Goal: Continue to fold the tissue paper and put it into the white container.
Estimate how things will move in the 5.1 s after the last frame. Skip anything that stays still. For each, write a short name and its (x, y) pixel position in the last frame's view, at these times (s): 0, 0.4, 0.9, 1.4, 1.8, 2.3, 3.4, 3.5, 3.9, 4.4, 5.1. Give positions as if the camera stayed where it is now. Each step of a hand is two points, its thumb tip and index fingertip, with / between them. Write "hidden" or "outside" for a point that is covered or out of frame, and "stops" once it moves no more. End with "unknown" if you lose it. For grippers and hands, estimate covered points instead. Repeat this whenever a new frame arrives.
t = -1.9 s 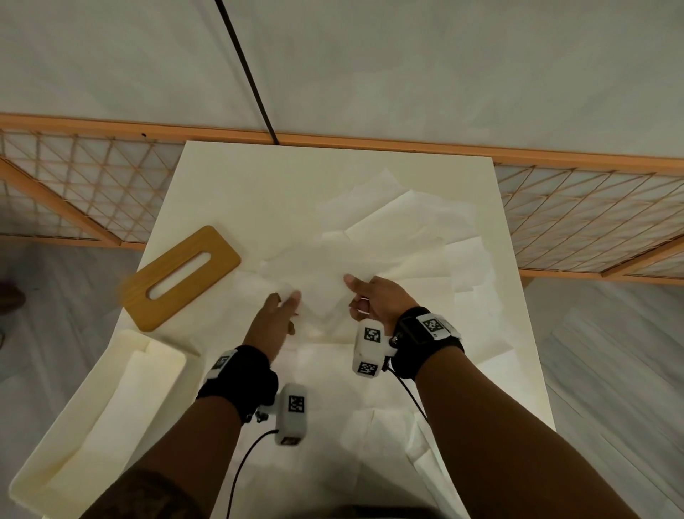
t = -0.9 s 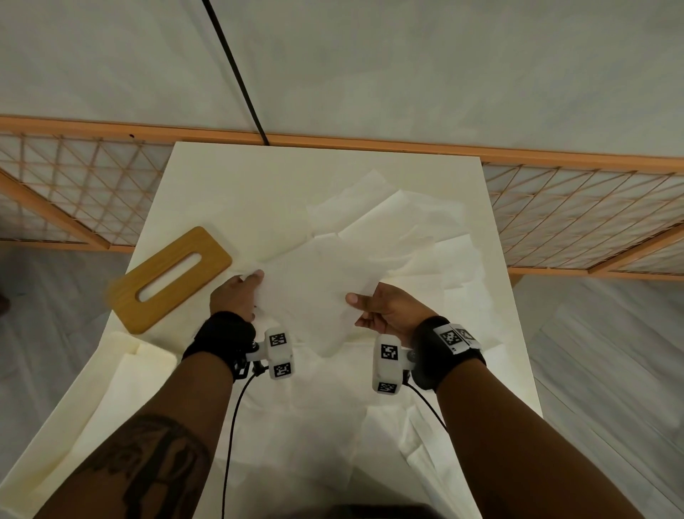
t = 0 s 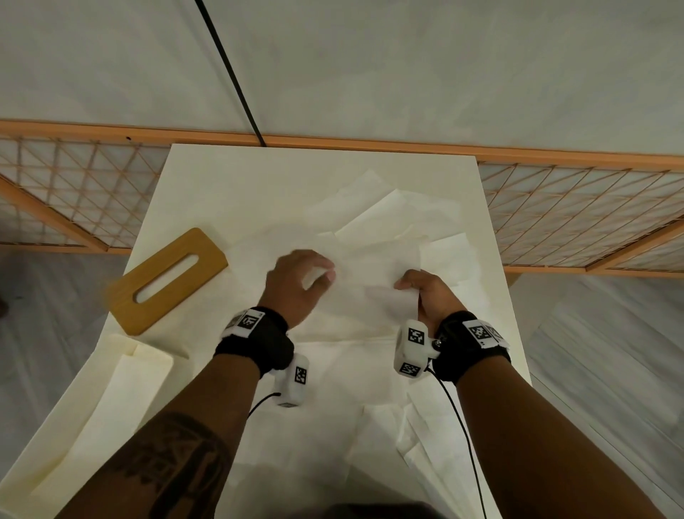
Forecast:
white tissue sheet: (358, 280) (371, 273) (361, 282) (350, 290) (353, 309) (357, 307) (349, 375) stops
white tissue sheet: hidden hidden hidden hidden hidden hidden (400, 293) (400, 293) (400, 293) (350, 299) (333, 295)
left hand: (331, 271)/(331, 269) (306, 241)/(327, 279) (299, 236)/(325, 256) (303, 281)/(311, 271) (285, 287)/(303, 288) (308, 301)/(307, 284) (304, 356)/(303, 346) (303, 359)/(302, 348) (358, 327)/(344, 326) (317, 267)/(309, 280) (317, 275)/(313, 239)
right hand: (399, 286)/(389, 278) (419, 277)/(413, 278) (408, 279)/(397, 273) (389, 282)/(383, 276) (414, 301)/(389, 292) (405, 273)/(385, 282) (391, 357)/(399, 351) (388, 357)/(402, 353) (386, 343)/(403, 348) (392, 290)/(399, 283) (362, 289)/(364, 288)

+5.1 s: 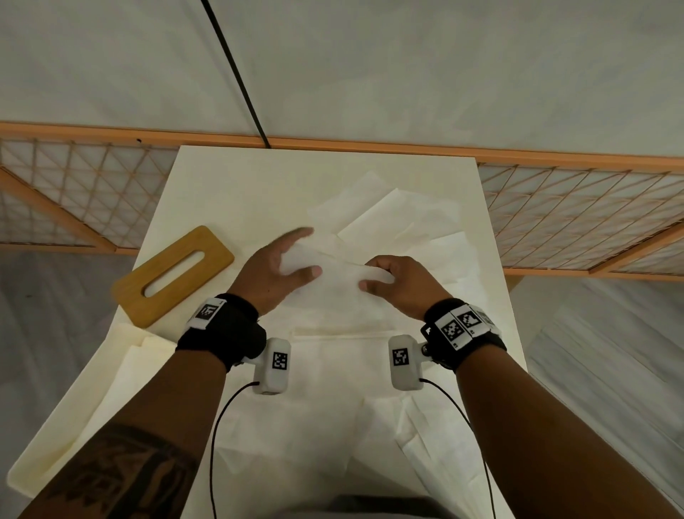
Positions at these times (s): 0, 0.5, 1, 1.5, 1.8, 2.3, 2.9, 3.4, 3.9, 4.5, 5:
white tissue sheet: (333, 287) (350, 294) (346, 360) (342, 367) (342, 367) (342, 367) (342, 367) (342, 367) hidden hidden hidden
white tissue sheet: (294, 270) (294, 270) (294, 270) (294, 270) (294, 270) (314, 279) (349, 279) (341, 296) (346, 324) (342, 365) (342, 365)
left hand: (318, 268)/(315, 234) (307, 256)/(302, 265) (306, 351)/(301, 338) (309, 354)/(304, 344) (316, 312)/(308, 290) (335, 283)/(327, 287) (306, 276)/(317, 287) (294, 286)/(303, 276) (306, 302)/(308, 301) (306, 365)/(304, 356) (322, 321)/(314, 317)
right hand: (362, 283)/(364, 281) (389, 280)/(387, 273) (388, 353)/(397, 340) (379, 338)/(399, 327) (369, 313)/(378, 312) (335, 279)/(336, 293) (374, 289)/(366, 282) (391, 292)/(382, 286) (396, 297)/(389, 297) (399, 348)/(392, 345) (385, 310)/(386, 310)

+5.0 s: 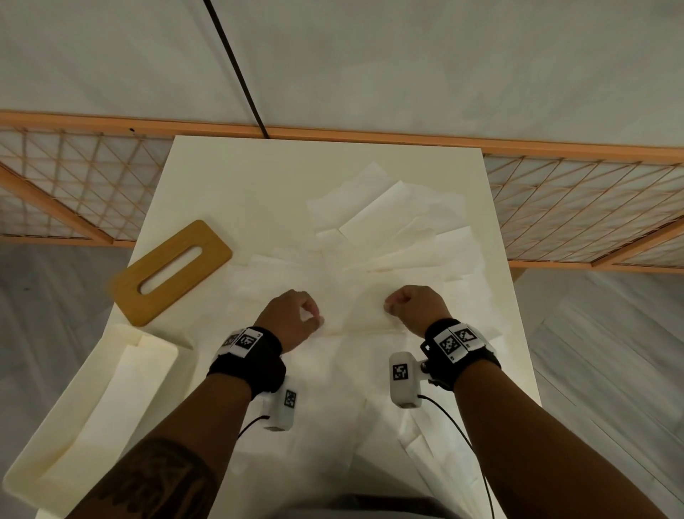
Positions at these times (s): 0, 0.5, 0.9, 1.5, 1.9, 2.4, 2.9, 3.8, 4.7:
white tissue sheet: (383, 216) (383, 216) (380, 226) (365, 248) (332, 278) (345, 296) (345, 320) (343, 367) (343, 367)
left hand: (323, 320)/(315, 316) (337, 254)/(334, 249) (330, 258)/(338, 246) (322, 262)/(314, 257) (297, 248)/(308, 249) (293, 295)/(304, 287) (300, 296)/(294, 293) (297, 354)/(295, 348) (325, 309)/(323, 283)
right hand: (389, 308)/(389, 308) (387, 318)/(385, 313) (386, 307)/(386, 305) (377, 265)/(414, 232) (366, 281)/(366, 278) (384, 291)/(377, 279) (401, 285)/(384, 289) (387, 348)/(398, 337) (384, 267)/(394, 263)

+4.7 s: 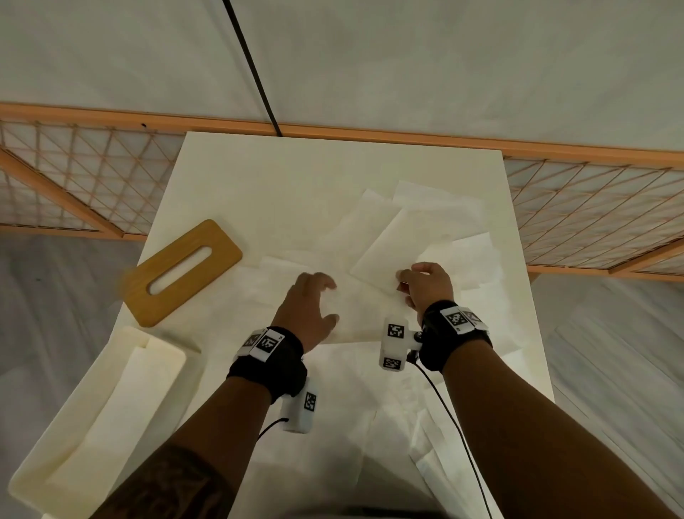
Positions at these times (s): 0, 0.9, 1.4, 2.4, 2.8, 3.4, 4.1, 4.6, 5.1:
white tissue sheet: (387, 248) (349, 281) (374, 312) (359, 375) (362, 376) (362, 376) (362, 376) (362, 376) hidden
white tissue sheet: hidden hidden (428, 259) (428, 259) (428, 259) (417, 259) (398, 285) (402, 317) (373, 358)
left hand: (336, 316)/(335, 289) (322, 263)/(332, 260) (319, 301)/(329, 287) (319, 356)/(321, 345) (318, 360)/(321, 339) (321, 360)/(321, 339) (338, 317)/(334, 289) (362, 273)/(360, 273) (337, 313)/(333, 302)
right hand: (399, 274)/(408, 269) (385, 291)/(377, 281) (418, 304)/(410, 298) (402, 359)/(410, 344) (395, 330)/(411, 325) (439, 289)/(455, 262) (419, 268)/(412, 243) (399, 279)/(396, 258) (398, 298)/(405, 300)

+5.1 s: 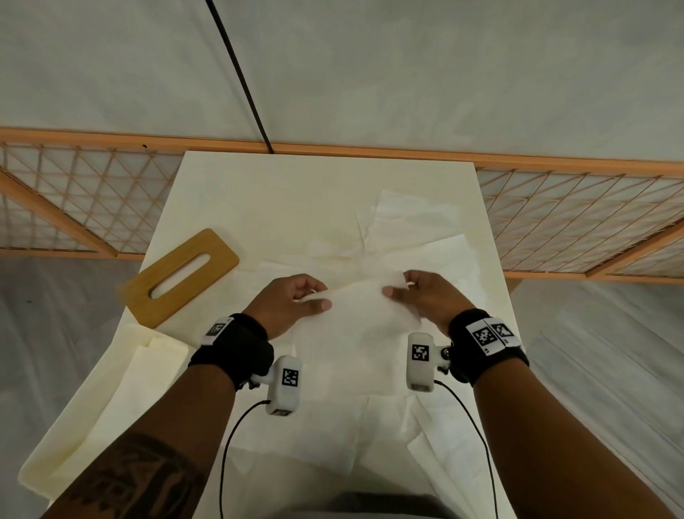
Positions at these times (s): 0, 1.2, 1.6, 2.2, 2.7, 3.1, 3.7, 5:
white tissue sheet: (358, 316) (370, 327) (370, 327) (370, 327) (370, 327) hidden hidden hidden
white tissue sheet: (422, 259) (422, 259) (410, 260) (348, 285) (353, 294) (353, 357) (349, 364) (349, 364)
left hand: (328, 304)/(325, 294) (362, 303)/(353, 284) (374, 303)/(384, 295) (313, 266)/(322, 259) (313, 266)/(312, 272) (318, 341)/(308, 340) (313, 351)/(312, 326) (326, 335)/(325, 320)
right hand: (383, 288)/(390, 290) (392, 306)/(396, 296) (396, 303)/(398, 293) (379, 279)/(383, 277) (388, 278)/(389, 279) (390, 341)/(396, 334) (378, 324)/(397, 323) (407, 279)/(406, 277)

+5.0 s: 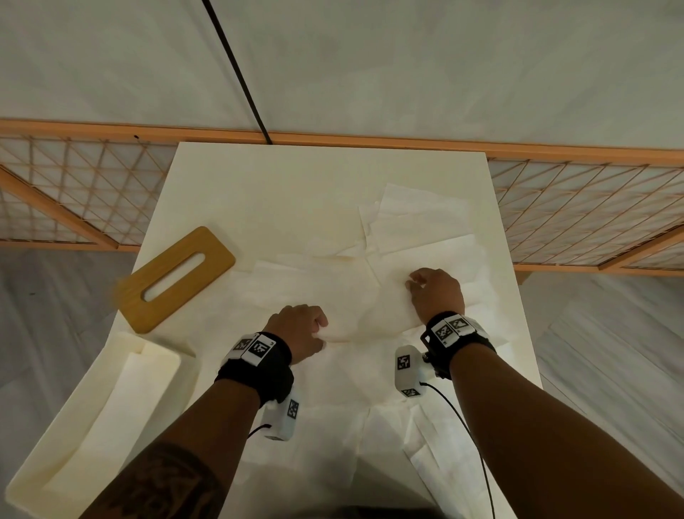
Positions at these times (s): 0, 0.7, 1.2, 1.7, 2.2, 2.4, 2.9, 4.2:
white tissue sheet: (422, 265) (353, 294) (342, 304) (354, 315) (346, 377) stops
white tissue sheet: hidden hidden hidden hidden (436, 289) (436, 289) (436, 289) (392, 268)
left hand: (326, 342)/(325, 324) (330, 288)/(326, 246) (315, 278)/(313, 272) (313, 289)/(307, 295) (310, 360)/(301, 351) (310, 356)/(310, 332) (329, 354)/(327, 337) (336, 360)/(342, 346)
right hand: (412, 281)/(411, 279) (349, 301)/(351, 281) (371, 292)/(378, 292) (391, 300)/(391, 290) (388, 361)/(398, 350) (385, 349)/(400, 336) (392, 299)/(396, 290) (396, 273)/(410, 264)

